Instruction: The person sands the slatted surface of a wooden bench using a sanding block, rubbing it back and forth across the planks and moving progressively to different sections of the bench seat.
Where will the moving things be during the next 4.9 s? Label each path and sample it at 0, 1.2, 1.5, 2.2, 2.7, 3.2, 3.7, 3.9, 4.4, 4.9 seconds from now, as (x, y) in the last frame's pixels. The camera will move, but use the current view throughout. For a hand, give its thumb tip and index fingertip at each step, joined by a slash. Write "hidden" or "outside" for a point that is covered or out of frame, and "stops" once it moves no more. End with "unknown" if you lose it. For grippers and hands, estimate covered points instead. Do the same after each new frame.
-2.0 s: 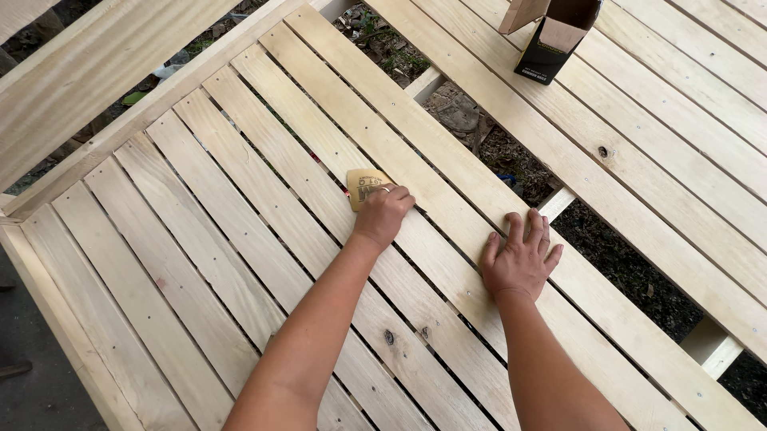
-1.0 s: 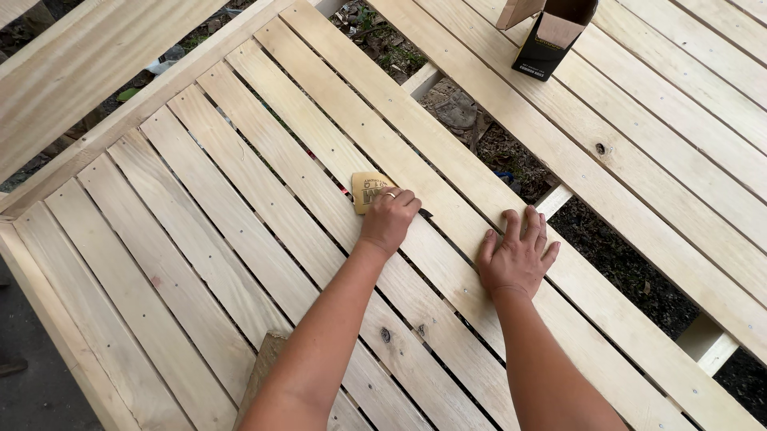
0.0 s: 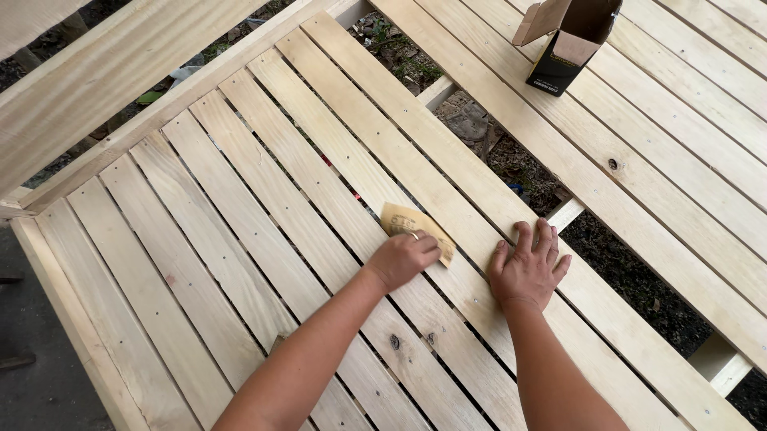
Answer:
yellow-backed sandpaper sheet: (417, 232) (355, 186) (426, 221) (448, 258) (407, 237) (430, 259) (441, 247) (426, 218) (424, 224) (392, 177)
left hand: (425, 255)/(433, 253) (359, 200)/(370, 180) (439, 241)/(446, 222) (462, 280)/(468, 259) (420, 254)/(420, 233) (414, 254)/(424, 261) (383, 265)/(356, 236) (370, 253)/(342, 227) (359, 257)/(339, 230) (359, 260)/(338, 232)
right hand: (504, 245)/(517, 227) (505, 245)/(518, 228) (505, 245)/(517, 228) (505, 242)/(518, 225) (505, 237)/(518, 219) (454, 249)/(441, 240) (431, 263)/(437, 230) (422, 237)/(422, 206) (419, 247)/(416, 213) (386, 198)/(386, 165)

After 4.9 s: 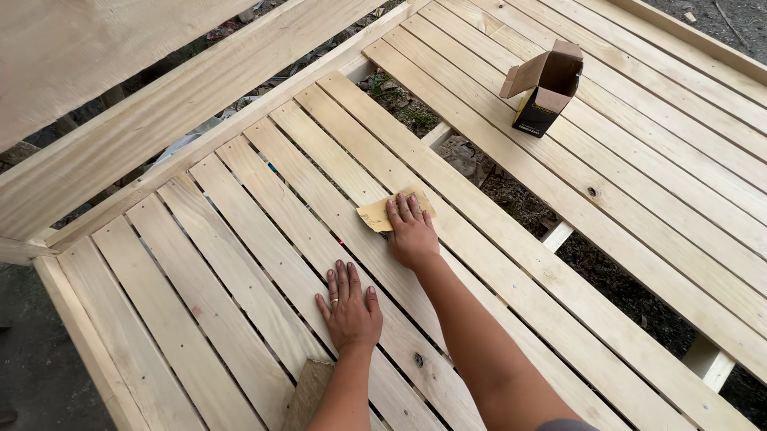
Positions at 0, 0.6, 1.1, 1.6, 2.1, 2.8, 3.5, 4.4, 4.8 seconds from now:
yellow-backed sandpaper sheet: (397, 211) (423, 264) (434, 275) (373, 206) (444, 290) (478, 325) (378, 220) (441, 199) (383, 289)
weathered loose wooden plank: (309, 396) (309, 396) (309, 396) (309, 396) (309, 396) (309, 396) (309, 396) (501, 383) (510, 341)
left hand: (370, 289)/(348, 263) (372, 290)/(349, 265) (372, 289)/(350, 263) (375, 291)/(352, 264) (377, 291)/(355, 265) (379, 292)/(356, 265) (379, 288)/(356, 256) (477, 303)/(442, 280) (300, 298)/(275, 279)
right hand: (392, 230)/(391, 200) (420, 287)/(416, 253) (434, 298)/(427, 266) (370, 222)/(368, 198) (447, 313)/(438, 280) (482, 346)/(466, 310) (374, 237)/(369, 211) (444, 215)/(442, 201) (372, 313)/(366, 278)

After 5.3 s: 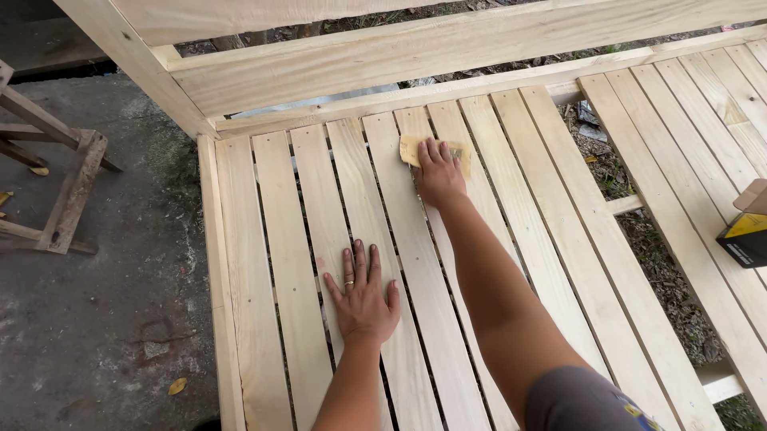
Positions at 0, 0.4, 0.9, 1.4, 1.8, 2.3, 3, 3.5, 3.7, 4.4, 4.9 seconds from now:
yellow-backed sandpaper sheet: (435, 154) (469, 275) (422, 131) (465, 319) (408, 154) (475, 366) (439, 272) (429, 239) (408, 161) (461, 223) (470, 338)
right hand: (417, 166)/(423, 139) (454, 297)/(455, 262) (405, 141)/(410, 117) (453, 342)/(450, 304) (391, 169)/(395, 143) (463, 387)/(459, 346) (429, 301)/(427, 267) (418, 262)/(415, 231) (390, 174)/(391, 151) (445, 244)/(448, 214) (456, 370)/(454, 328)

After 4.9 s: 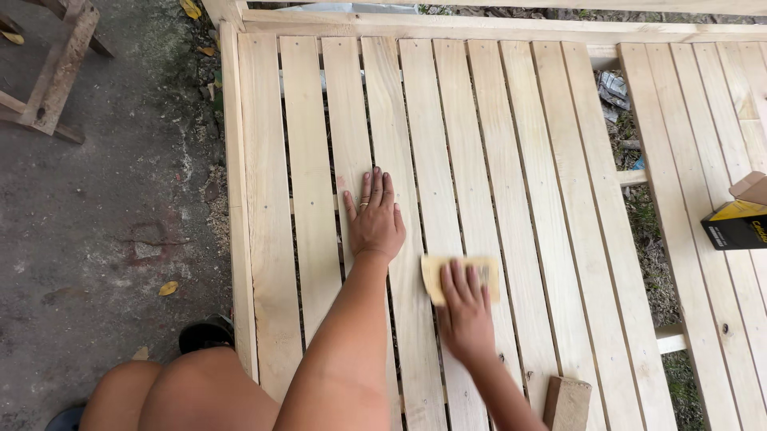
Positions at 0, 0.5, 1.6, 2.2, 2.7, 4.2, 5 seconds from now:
yellow-backed sandpaper sheet: (461, 280) (398, 169) (406, 131) (433, 320) (411, 162) (380, 220) (356, 152)
left hand: (393, 208)/(384, 175) (337, 223)/(320, 192) unknown
right hand: (443, 307)/(448, 270) (384, 193)/(382, 158) (389, 146)/(393, 117) (420, 352)/(422, 309) (398, 183)/(399, 150) (373, 245)/(364, 209) (339, 168)/(341, 142)

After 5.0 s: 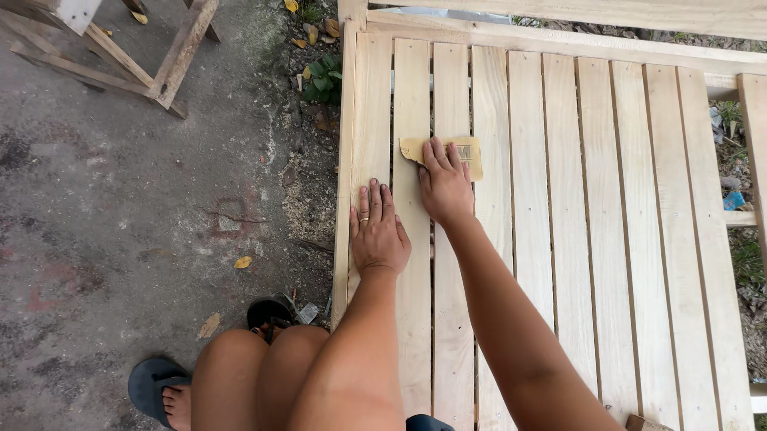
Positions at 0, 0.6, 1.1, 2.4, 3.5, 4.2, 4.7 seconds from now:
yellow-backed sandpaper sheet: (442, 157) (455, 104) (458, 262) (423, 81) (453, 144) (481, 136) (487, 216)
right hand: (424, 170)/(428, 145) (436, 115)/(443, 87) (442, 283)/(445, 242) (406, 94)/(408, 66) (436, 169)/(437, 134) (460, 155)/(469, 122) (465, 233)/(475, 197)

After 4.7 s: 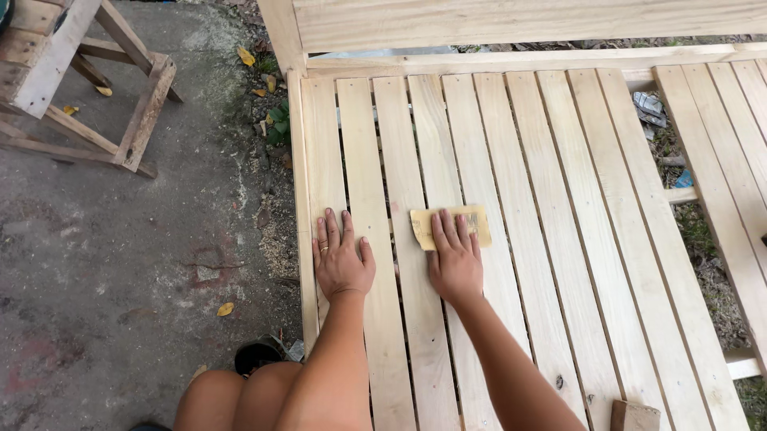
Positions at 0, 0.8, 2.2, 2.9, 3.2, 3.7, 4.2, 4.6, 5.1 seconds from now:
yellow-backed sandpaper sheet: (451, 227) (445, 224) (466, 174) (489, 305) (462, 148) (521, 413) (483, 147) (541, 349) (518, 198)
left hand: (363, 239)/(344, 212) (358, 232)/(335, 204) (408, 266)/(392, 233) (406, 264)/(392, 230) (405, 269)/(390, 235) (407, 263)/(392, 230) (408, 267)/(393, 233) (408, 263)/(394, 231) (469, 273)/(460, 239)
right hand: (433, 248)/(437, 212) (423, 248)/(430, 210) (444, 191)/(454, 161) (470, 329)/(473, 286) (440, 164)/(450, 135) outside/(503, 383) (464, 158)/(470, 133) (524, 370)/(528, 330) (499, 213)/(505, 184)

